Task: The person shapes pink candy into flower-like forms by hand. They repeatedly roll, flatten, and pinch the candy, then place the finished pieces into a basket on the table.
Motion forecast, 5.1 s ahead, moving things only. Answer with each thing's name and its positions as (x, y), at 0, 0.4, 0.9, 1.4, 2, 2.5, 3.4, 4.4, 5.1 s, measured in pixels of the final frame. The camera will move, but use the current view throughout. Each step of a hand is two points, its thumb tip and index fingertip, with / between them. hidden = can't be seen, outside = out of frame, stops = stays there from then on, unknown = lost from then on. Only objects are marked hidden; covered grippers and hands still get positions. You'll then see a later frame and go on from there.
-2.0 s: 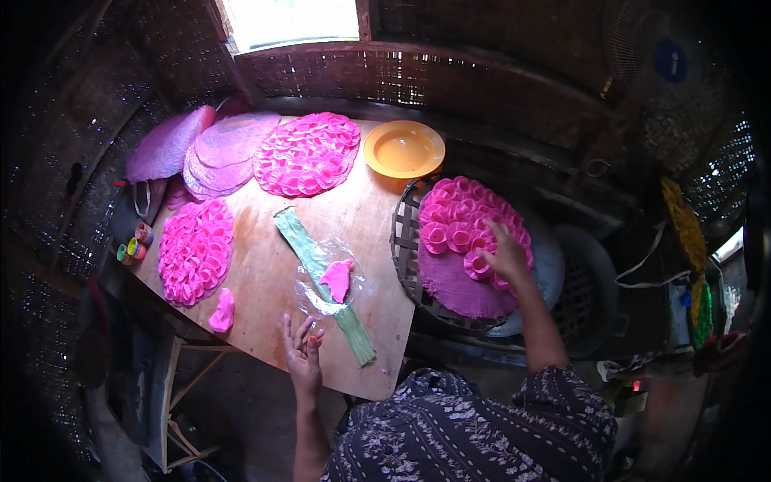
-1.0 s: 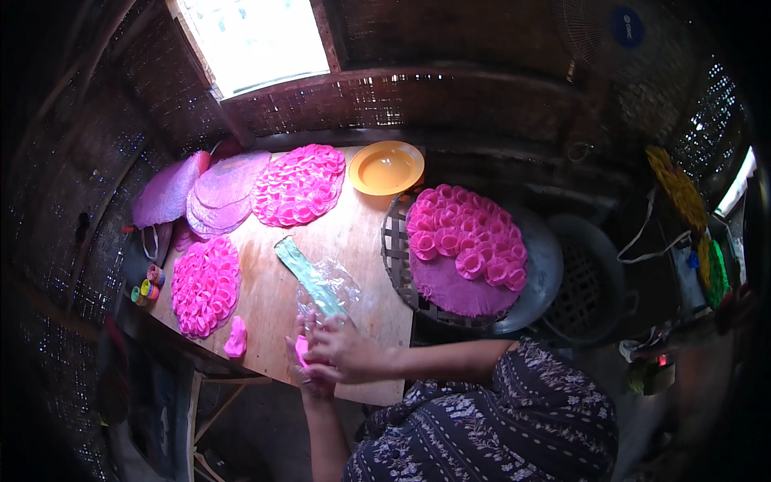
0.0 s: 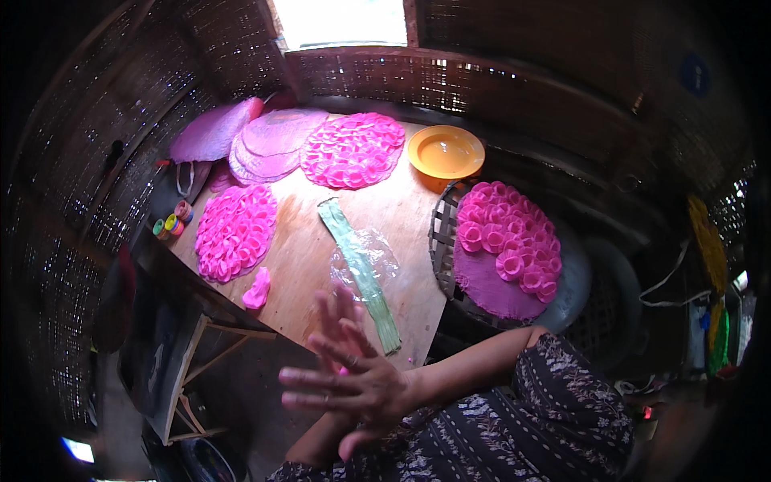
pink candy dough piece: (345, 372) (335, 351) (328, 337) (325, 328) (346, 332) (374, 296) (360, 265) (370, 285) (357, 240)
clear plastic sheet: (363, 263) (363, 263) (363, 263) (348, 265) (348, 332) (376, 323) (377, 307) stops
left hand: (309, 360)/(332, 295) (337, 374)/(377, 353) (339, 312)/(365, 316) (301, 307)/(325, 283) (340, 304)/(354, 286) (416, 349)/(404, 330) (424, 357)/(406, 337) stops
right hand: (348, 453)/(289, 390) (379, 453)/(306, 405) (339, 333)/(314, 307) (347, 263)/(346, 254) (350, 328)/(346, 305) (382, 311)/(382, 277) (370, 286)/(371, 242) (375, 300)/(374, 263) (355, 250)/(356, 216)

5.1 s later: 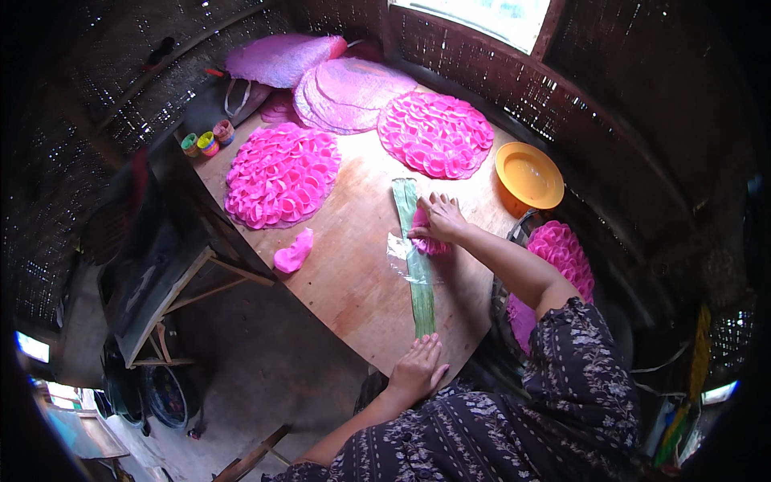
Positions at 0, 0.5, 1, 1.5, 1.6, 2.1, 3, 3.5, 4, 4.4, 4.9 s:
pink candy dough piece: (424, 233) (432, 262) (438, 284) (416, 284) (417, 280) (432, 263) stops
clear plastic sheet: (410, 257) (391, 272) (389, 324) (389, 327) (389, 328) (398, 334) stops
pink candy flower: hidden hidden hidden hidden hidden (383, 289) (414, 314) (394, 312) (391, 297) (372, 279) (350, 247)
left hand: (446, 367)/(438, 343) (396, 279)/(383, 268) (410, 274)/(431, 270) (406, 287)/(404, 278) (405, 289)/(400, 278) (355, 283)/(374, 278) (380, 287)/(404, 297) (376, 287)/(396, 289) (379, 295)/(381, 289) (341, 291)/(346, 278) (314, 306)/(323, 294)
right hand: (410, 238)/(421, 202) (420, 249)/(428, 228) (452, 254)/(445, 243) (428, 257)/(425, 253) (426, 257)/(424, 252) (417, 276)/(399, 288) (419, 294)/(412, 288) (408, 307)/(404, 296) (402, 280)/(390, 280) (375, 266)/(375, 263) (385, 238)/(382, 225)

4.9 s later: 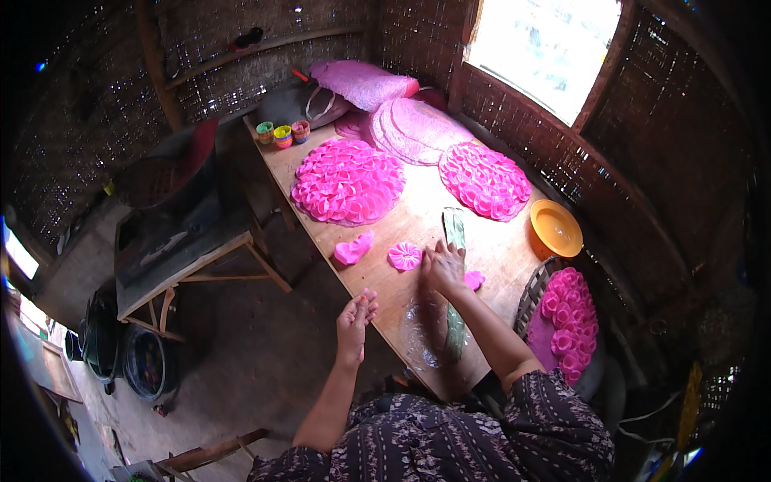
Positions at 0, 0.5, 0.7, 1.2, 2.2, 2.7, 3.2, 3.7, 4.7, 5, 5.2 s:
pink candy dough piece: (473, 280) (467, 281) (472, 286) (463, 312) (461, 263) (460, 261) (506, 285) (451, 302) (467, 285) stops
clear plastic sheet: (431, 331) (428, 329) (422, 323) (418, 283) (429, 274) (429, 274) (466, 296) (465, 289) stops
small rolled pink candy petal: hidden hidden hidden hidden hidden hidden hidden hidden (442, 310) (446, 323) (443, 332)
left hand: (363, 299)/(369, 292) (423, 319)/(414, 318) (415, 303)/(411, 305) (421, 286)/(413, 275) (462, 375)/(456, 352) (463, 349)/(453, 322) (469, 300)/(464, 291) (444, 310)/(444, 304) (443, 316)/(441, 306) (445, 327)/(444, 309) (440, 328)/(436, 304)
right hand: (432, 258)/(430, 247) (470, 283)/(479, 273) (474, 278)/(467, 276) (451, 313)/(452, 303) (450, 266)/(465, 253) (447, 264)/(461, 255) (503, 273)/(503, 274) (453, 290)/(451, 291) (453, 316)/(451, 303) (454, 320)/(454, 312) (447, 332)/(449, 317)

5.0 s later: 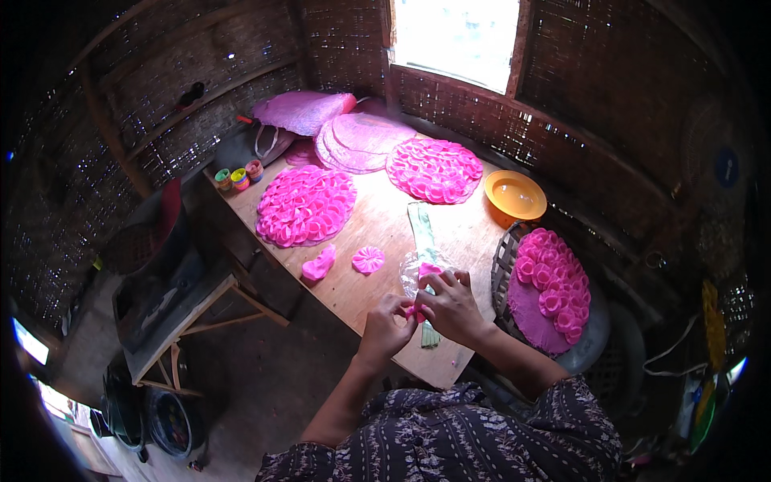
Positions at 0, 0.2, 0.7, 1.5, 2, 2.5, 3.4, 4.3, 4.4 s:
pink candy flower: (367, 259) (367, 259) (367, 259) (367, 259) (367, 259) (366, 258) (440, 320) (572, 320) (574, 319)
small rolled pink candy petal: (414, 311) (417, 321) (415, 321) (397, 300) (376, 259) hidden hidden hidden hidden
left hand: (415, 315)/(410, 299) (414, 318)/(406, 297) (409, 320)/(404, 302) (370, 298)/(376, 294) (344, 298)/(348, 288) (342, 289)/(352, 287) (425, 306)/(429, 314) (488, 324)/(484, 310) (483, 323)/(478, 309)
right hand: (420, 307)/(417, 299) (419, 320)/(418, 305) (415, 316)/(411, 311) (409, 312)/(400, 303) (395, 263)/(378, 257) (396, 267)/(374, 260) (448, 299)/(433, 295) (561, 324)/(574, 302) (566, 322)/(579, 300)

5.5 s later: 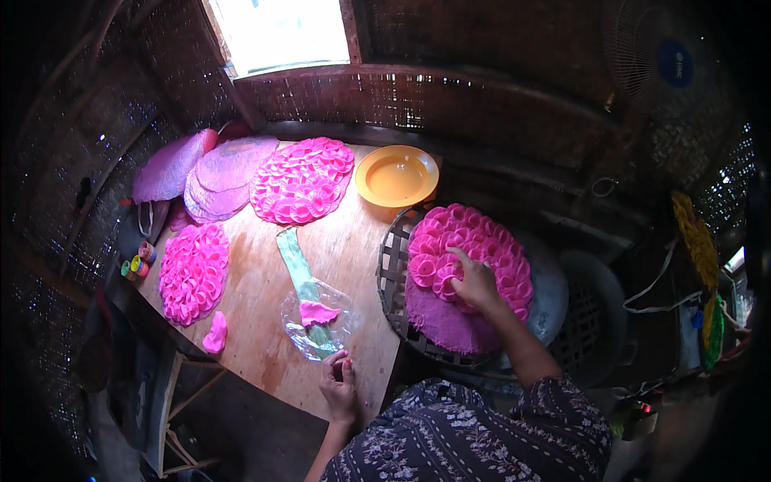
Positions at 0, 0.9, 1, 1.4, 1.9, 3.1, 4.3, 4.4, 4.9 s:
pink candy dough piece: (317, 313) (310, 313) (311, 315) (312, 319) (301, 319) (391, 280) (275, 362) (270, 373) (271, 391)
pink candy dough lump: (216, 334) (216, 334) (216, 334) (222, 325) (201, 379) (223, 326) (214, 338) stops
left hand: (348, 361)/(344, 354) (285, 349)/(297, 337) (286, 347)/(297, 335) (232, 328)/(208, 320) (190, 380)/(203, 358) (243, 318)/(216, 312) (252, 346)/(269, 341) (237, 358)/(261, 358) (235, 370)/(258, 379)
right hand: (453, 281)/(452, 249) (315, 307)/(315, 298) (313, 308)/(314, 297) (318, 306)/(315, 294) (305, 312)/(296, 302) (406, 257)/(387, 265) (356, 269)/(338, 283) (368, 244)/(365, 237) (377, 210)/(395, 191)

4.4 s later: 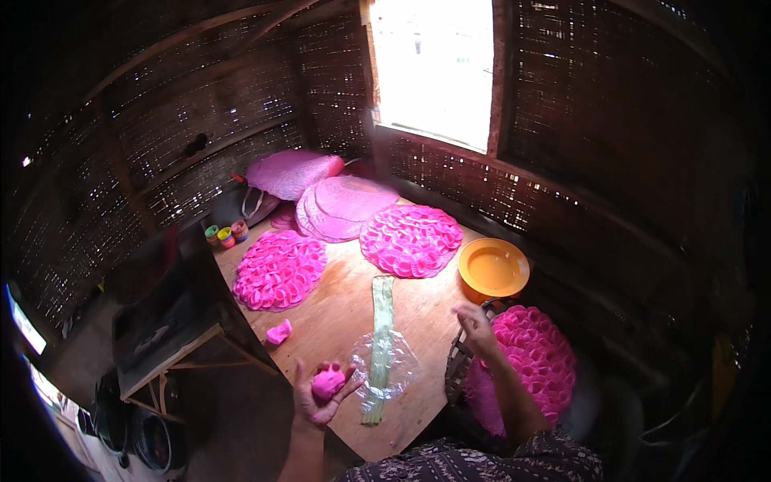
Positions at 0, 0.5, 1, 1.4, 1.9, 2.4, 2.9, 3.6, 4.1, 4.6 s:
pink candy dough piece: (328, 383) (315, 399) (308, 407) (319, 386) (341, 364) (355, 367) (344, 368) (295, 408) (375, 409) (387, 418)
left hand: (302, 358)/(324, 369) (289, 367)/(308, 384) (287, 370)/(297, 394) (285, 367)/(307, 373) (298, 364)/(330, 347) (324, 367)/(348, 347) (294, 377)/(316, 349) (268, 385)/(234, 345) (323, 399)/(361, 333) (320, 386)/(357, 292)
right hand: (456, 316)/(454, 310) (468, 291)/(487, 280) (469, 283)/(484, 283) (432, 327)/(436, 310) (353, 436)/(339, 402) (359, 426)/(325, 374) (315, 437)/(273, 416) (338, 401)/(318, 330) (365, 415)/(349, 305) (363, 459)/(373, 333)

